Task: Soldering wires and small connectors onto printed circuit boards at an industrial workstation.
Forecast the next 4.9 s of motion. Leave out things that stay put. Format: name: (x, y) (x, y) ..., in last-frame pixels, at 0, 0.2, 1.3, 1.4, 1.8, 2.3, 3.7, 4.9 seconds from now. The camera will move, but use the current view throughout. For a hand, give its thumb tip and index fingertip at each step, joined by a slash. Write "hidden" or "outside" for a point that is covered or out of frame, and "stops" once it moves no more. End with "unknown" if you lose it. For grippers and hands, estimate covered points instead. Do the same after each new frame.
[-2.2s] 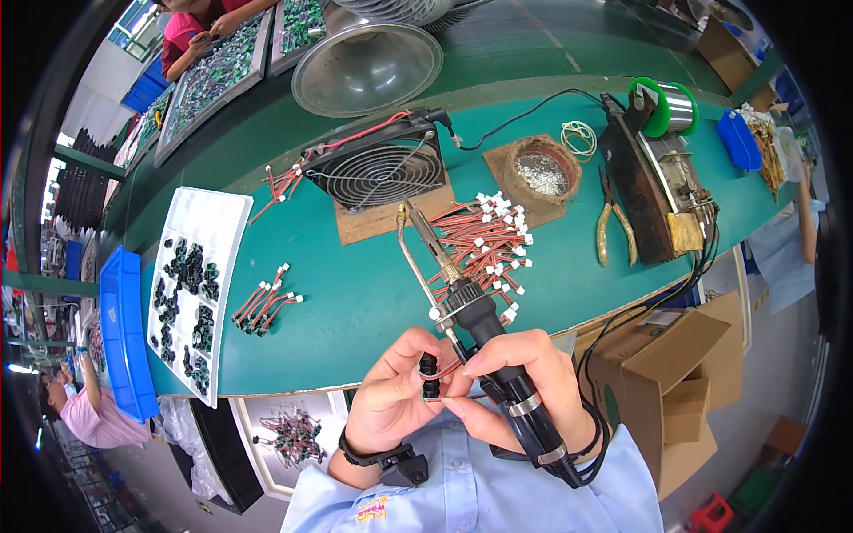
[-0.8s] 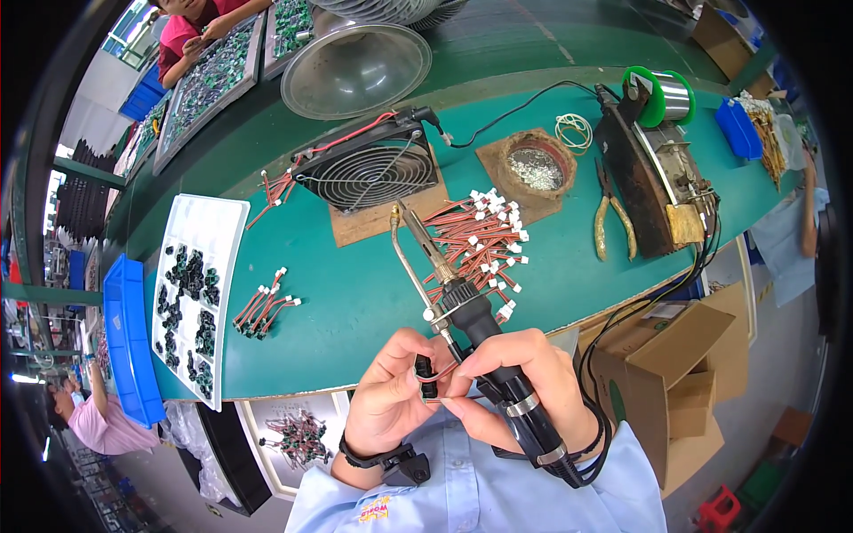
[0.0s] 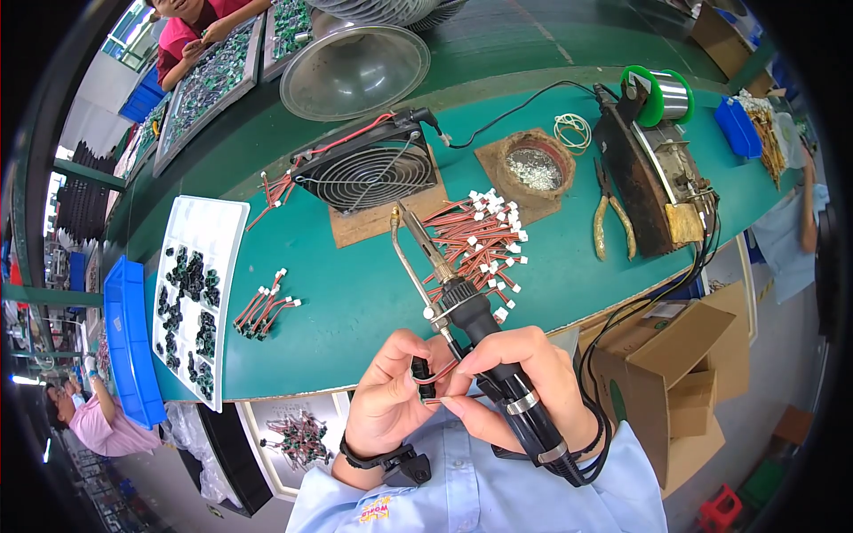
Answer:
black soldering iron with solder feed tube: hidden hidden (486, 335) (486, 335) (480, 338) (495, 326) (508, 391) (510, 393)
small green circuit board: (422, 378) (423, 378) (426, 378) (426, 378) (423, 383) (424, 379) (401, 320) (403, 321)
red and black wire with white connector: (448, 369) (448, 369) (451, 369) (451, 369) (449, 373) (454, 362) (439, 305) (439, 306)
left hand: (409, 375)/(421, 348) (409, 376)/(422, 348) (410, 373)/(426, 349) (411, 375)/(428, 349) (403, 381)/(433, 367) (411, 383)/(428, 365) (398, 327)/(392, 320) (399, 329)/(393, 323)

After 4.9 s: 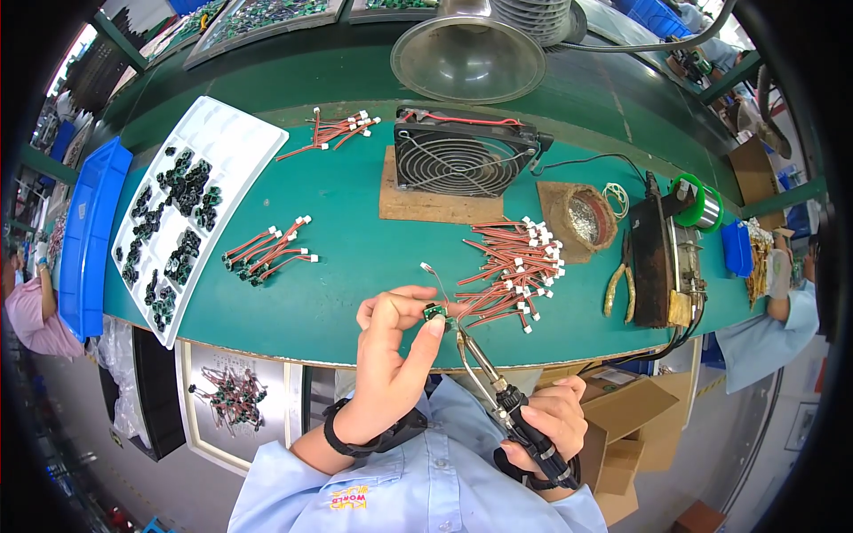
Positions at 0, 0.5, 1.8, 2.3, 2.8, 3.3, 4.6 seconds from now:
black soldering iron with solder feed tube: (516, 409) (609, 362) (566, 340) (607, 348) (605, 320) (597, 329) (599, 307)
small green circuit board: (437, 316) (428, 334) hidden hidden hidden hidden hidden
red and black wire with white connector: (480, 312) (494, 333) hidden hidden hidden hidden hidden
bunch of wired circuit boards: (268, 255) (268, 255) (268, 255) (277, 261) (192, 414) hidden hidden
left hand: (431, 323)/(427, 314) (424, 333)/(427, 325) (274, 284)/(242, 263) (281, 265)/(271, 255) (204, 428)/(203, 422) (174, 346)/(151, 336) (215, 231)/(201, 237)
right hand: (496, 441)/(521, 411) (581, 371)/(611, 344) (531, 361)/(552, 345) (572, 365)/(592, 351) (577, 333)/(597, 318) (562, 345)/(581, 332) (574, 336)/(591, 322)

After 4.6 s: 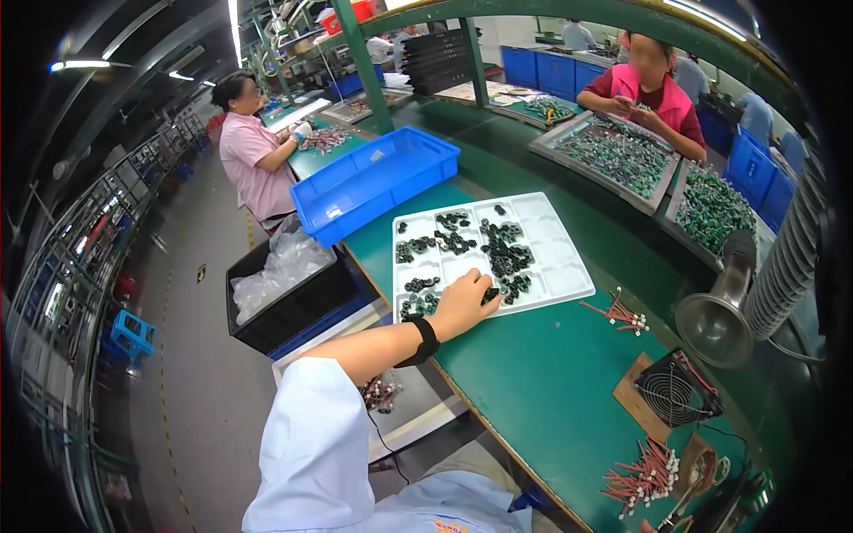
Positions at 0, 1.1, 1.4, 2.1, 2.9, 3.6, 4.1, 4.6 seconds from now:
black soldering iron with solder feed tube: (665, 525) outside outside outside outside outside outside outside
handful of small green circuit boards: (475, 293) (482, 285) (578, 394) (580, 409) stops
handful of small green circuit boards: (507, 253) (507, 253) (507, 253) (507, 253) (518, 261) (518, 261) (534, 244) (612, 413)
left hand: (499, 298)/(485, 290) (507, 294)/(492, 285) (586, 406)/(583, 384) (516, 282)/(512, 252) (533, 279)/(524, 256) (527, 271)/(523, 259) (537, 255)/(531, 245) (585, 437)/(600, 421)
right hand: outside/(653, 532) outside outside outside outside outside outside outside

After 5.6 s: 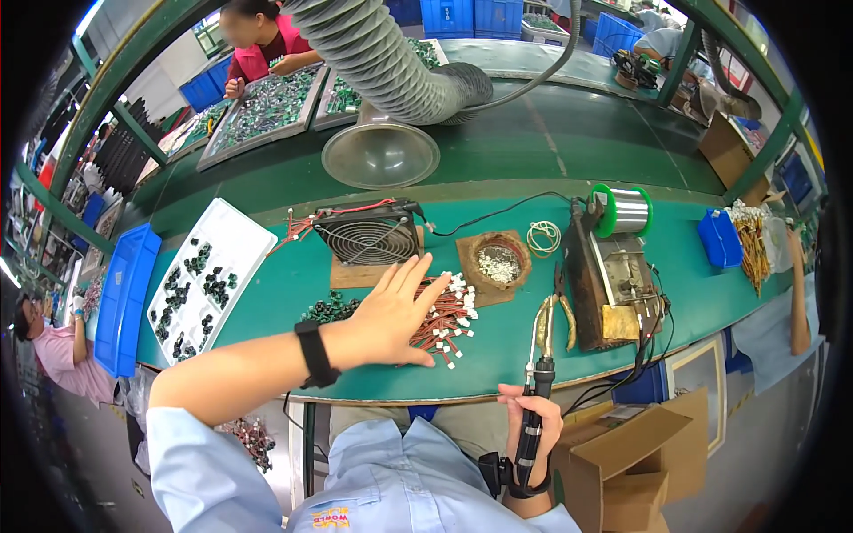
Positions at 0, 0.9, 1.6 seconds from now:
black soldering iron with solder feed tube: (538, 392) (475, 377) (453, 352)
pile of red wires with white connectors: (443, 314) (436, 337) (436, 337)
left hand: (428, 344)/(446, 277) (335, 420)/(338, 383) (357, 397)/(354, 379)
right hand: (510, 398)/(521, 397) (452, 391)/(459, 384) (440, 379)/(432, 365)

